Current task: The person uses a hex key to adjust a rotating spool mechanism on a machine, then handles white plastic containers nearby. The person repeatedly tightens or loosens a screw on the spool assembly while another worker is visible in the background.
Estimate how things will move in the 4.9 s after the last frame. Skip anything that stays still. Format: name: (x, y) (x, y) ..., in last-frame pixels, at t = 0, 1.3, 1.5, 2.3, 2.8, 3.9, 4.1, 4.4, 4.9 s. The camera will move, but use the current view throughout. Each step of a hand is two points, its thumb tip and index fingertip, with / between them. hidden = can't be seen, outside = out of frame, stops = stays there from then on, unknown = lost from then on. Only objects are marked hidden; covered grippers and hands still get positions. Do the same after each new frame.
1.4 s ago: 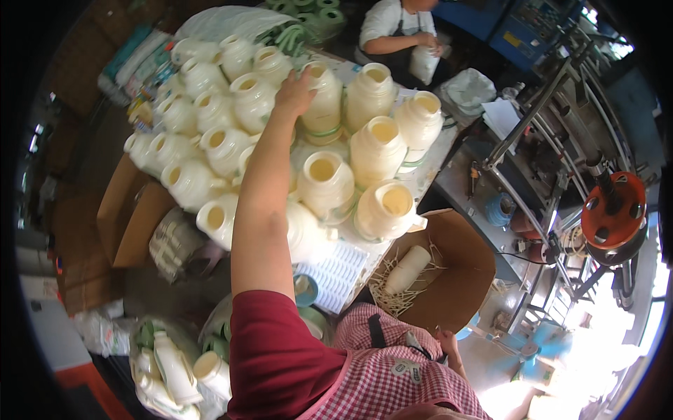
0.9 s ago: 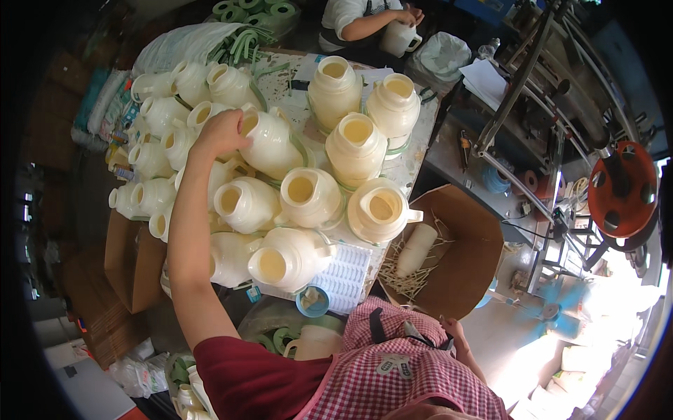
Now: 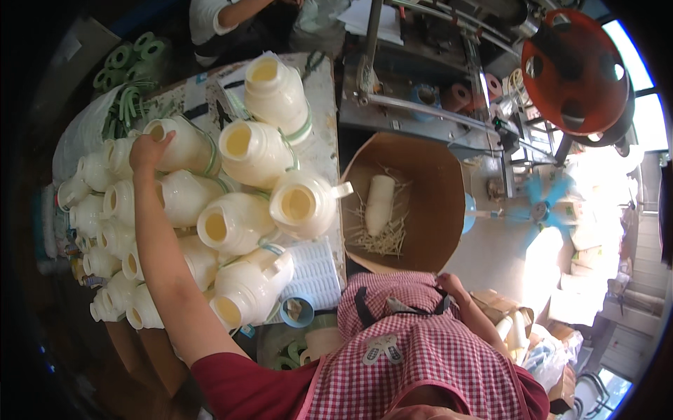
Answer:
left hand: (174, 133)/(155, 148) (390, 262)/(370, 243) (430, 246)/(421, 241) (409, 292)/(387, 297) (406, 298)/(387, 301) (405, 289)/(394, 289) (400, 293)/(389, 294) (398, 284)/(387, 284) (397, 293)/(383, 291)
right hand: (437, 276)/(437, 282) (444, 261)/(443, 262) (449, 268)/(448, 268) (458, 281)/(466, 275) (457, 283)/(464, 281) (458, 274)/(457, 272) (455, 272)/(453, 270) (450, 270)/(448, 267) (446, 276)/(452, 270)

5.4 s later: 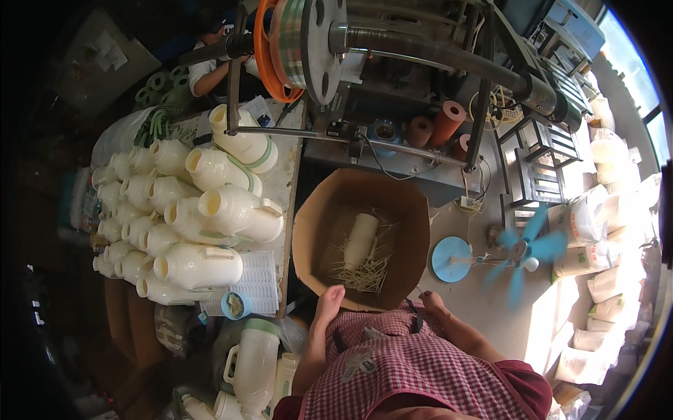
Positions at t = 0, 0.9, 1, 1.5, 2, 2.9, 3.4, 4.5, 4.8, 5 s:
metal hex key: (420, 291) (429, 268) (421, 265) (389, 279) (388, 281) (389, 280) (396, 274) (400, 268) (381, 245) (385, 247)
film spool with orange and grey discs: (302, 44) (302, 44) (302, 44) hidden hidden hidden hidden (306, 45) (322, 36) (321, 36)
left hand: (341, 292)/(341, 289) (345, 279)/(347, 276) (344, 280)/(345, 277) (347, 295)/(347, 293) (346, 297)/(347, 297) (342, 235)/(353, 225) (349, 160)/(358, 150) (273, 34)/(295, 43) (287, 35)/(304, 42) (294, 37)/(306, 45)
right hand: (418, 295)/(420, 299) (427, 269)/(426, 270) (419, 263)/(416, 265) (388, 276)/(387, 282) (385, 281)/(385, 286) (385, 284)/(386, 287) (393, 273)/(391, 275) (397, 264)/(395, 267) (381, 243)/(377, 243) (386, 241)/(381, 238)

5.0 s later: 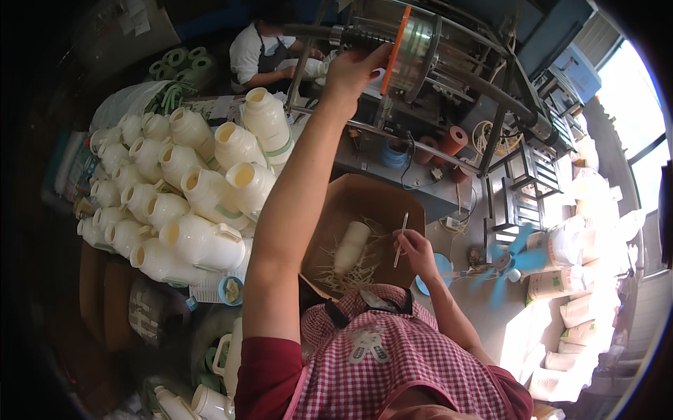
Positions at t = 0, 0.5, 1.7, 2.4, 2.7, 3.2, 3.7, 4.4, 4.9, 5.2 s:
metal hex key: (401, 238) (448, 90) (441, 82) (446, 77) (446, 77) (452, 71) (454, 68) (455, 67) (456, 72) (448, 83)
left hand: (386, 47)/(385, 56) (388, 148)/(397, 156) (424, 89)/(441, 82) (424, 70)/(439, 59) (425, 71)/(436, 62) (423, 69)/(432, 56) (429, 71)/(429, 56) (429, 70)/(430, 56) (431, 71)/(434, 58) (429, 71)/(437, 58)
right hand: (403, 233)/(397, 230) (451, 115)/(443, 104) (444, 100)/(439, 97) (446, 94)/(446, 94) (447, 94)/(451, 96) (466, 92)/(468, 85) (472, 86)/(467, 73) (474, 82)/(463, 63) (472, 90)/(464, 73) (455, 103)/(451, 96)

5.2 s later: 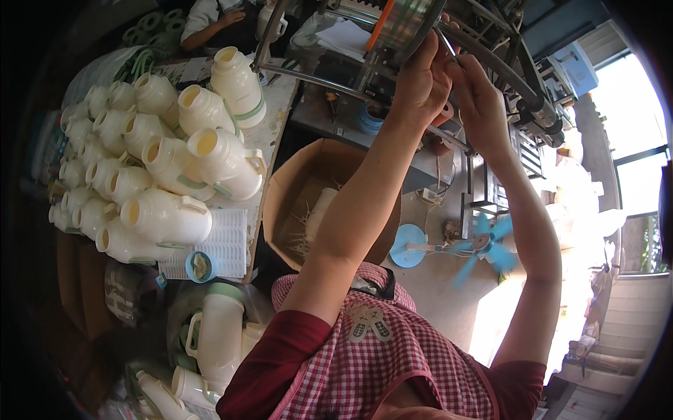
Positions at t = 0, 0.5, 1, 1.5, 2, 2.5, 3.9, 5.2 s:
metal hex key: (449, 48) (442, 50) (437, 45) (410, 46) (465, 62) (465, 148) (344, 184) (342, 107)
film spool with orange and grey discs: (404, 25) (405, 28) (400, 37) (385, 15) (395, 31) (410, 13) (393, 29) (393, 29)
left hand: (428, 32)/(438, 19) (428, 35)/(440, 22) (426, 41)/(440, 20) (407, 41)/(423, 30) (419, 36)/(436, 29) outside (307, 244)/(309, 246) (322, 304)/(319, 303)
right hand: (454, 72)/(450, 63) (437, 70)/(433, 85) (433, 63)/(418, 85) (412, 60)/(399, 78) (461, 80)/(444, 93) (463, 158)/(447, 172) (341, 178)/(339, 185) (351, 98)/(359, 100)

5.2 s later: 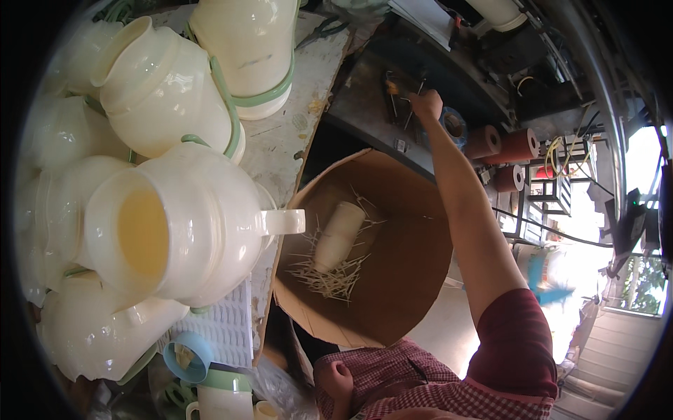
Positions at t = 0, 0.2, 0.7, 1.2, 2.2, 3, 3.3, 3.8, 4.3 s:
metal hex key: (395, 104) (416, 120) hidden hidden hidden hidden hidden hidden hidden
long metal hex key: (422, 86) (437, 99) (448, 309) (541, 298) (548, 298) (546, 295) (552, 296) (557, 286) (527, 276)
small black sensor block with cable: (624, 219) (624, 219) (624, 219) (624, 219) (601, 199) (599, 193) (594, 191) (584, 181) (579, 185)
left hand: (343, 365)/(340, 365) (343, 364)/(341, 363) (346, 336)/(345, 332) (540, 276)/(519, 237) (573, 215)/(553, 193) (577, 213)/(562, 192) (578, 210)/(564, 192) (578, 225)/(569, 174) (572, 232)/(577, 184)
right hand: (412, 95)/(420, 99) (432, 105)/(433, 108) (461, 285)/(445, 289) (553, 292)/(537, 281) (570, 255)/(563, 267) (566, 249)/(568, 266) (572, 249)/(584, 262) (569, 248)/(579, 263) (550, 237)/(543, 245)

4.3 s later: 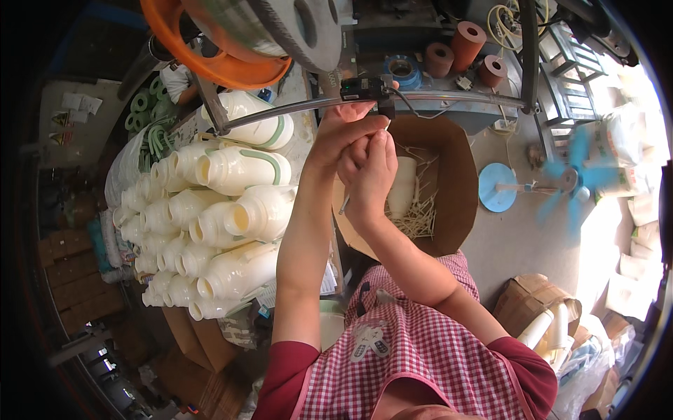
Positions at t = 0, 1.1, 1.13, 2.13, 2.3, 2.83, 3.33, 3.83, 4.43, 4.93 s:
long metal hex key: (366, 163) (361, 165) (361, 165) (349, 146) (353, 141) (355, 140) (348, 133) (395, 163) (441, 197) (467, 110)
small black sensor block with cable: (370, 90) (381, 89) (381, 90) (387, 89) (389, 88) (393, 90) (391, 83) (395, 84) (406, 74) (407, 73)
left hand: (384, 119)/(387, 83) (391, 121)/(387, 99) (391, 121)/(388, 98) (386, 122)/(393, 96) (373, 121)/(390, 96) (301, 142)/(299, 134) (398, 122)/(390, 107) (396, 110)/(394, 100) (405, 107)/(383, 91) (405, 106)/(396, 79)
right hand: (385, 130)/(366, 141) (377, 135)/(365, 140) (377, 135)/(366, 141) (373, 131)/(363, 140) (375, 129)/(365, 138) (375, 126)/(365, 129) (384, 138)/(375, 140) (377, 136)/(368, 137) (444, 183)/(435, 191) (451, 118)/(460, 101)

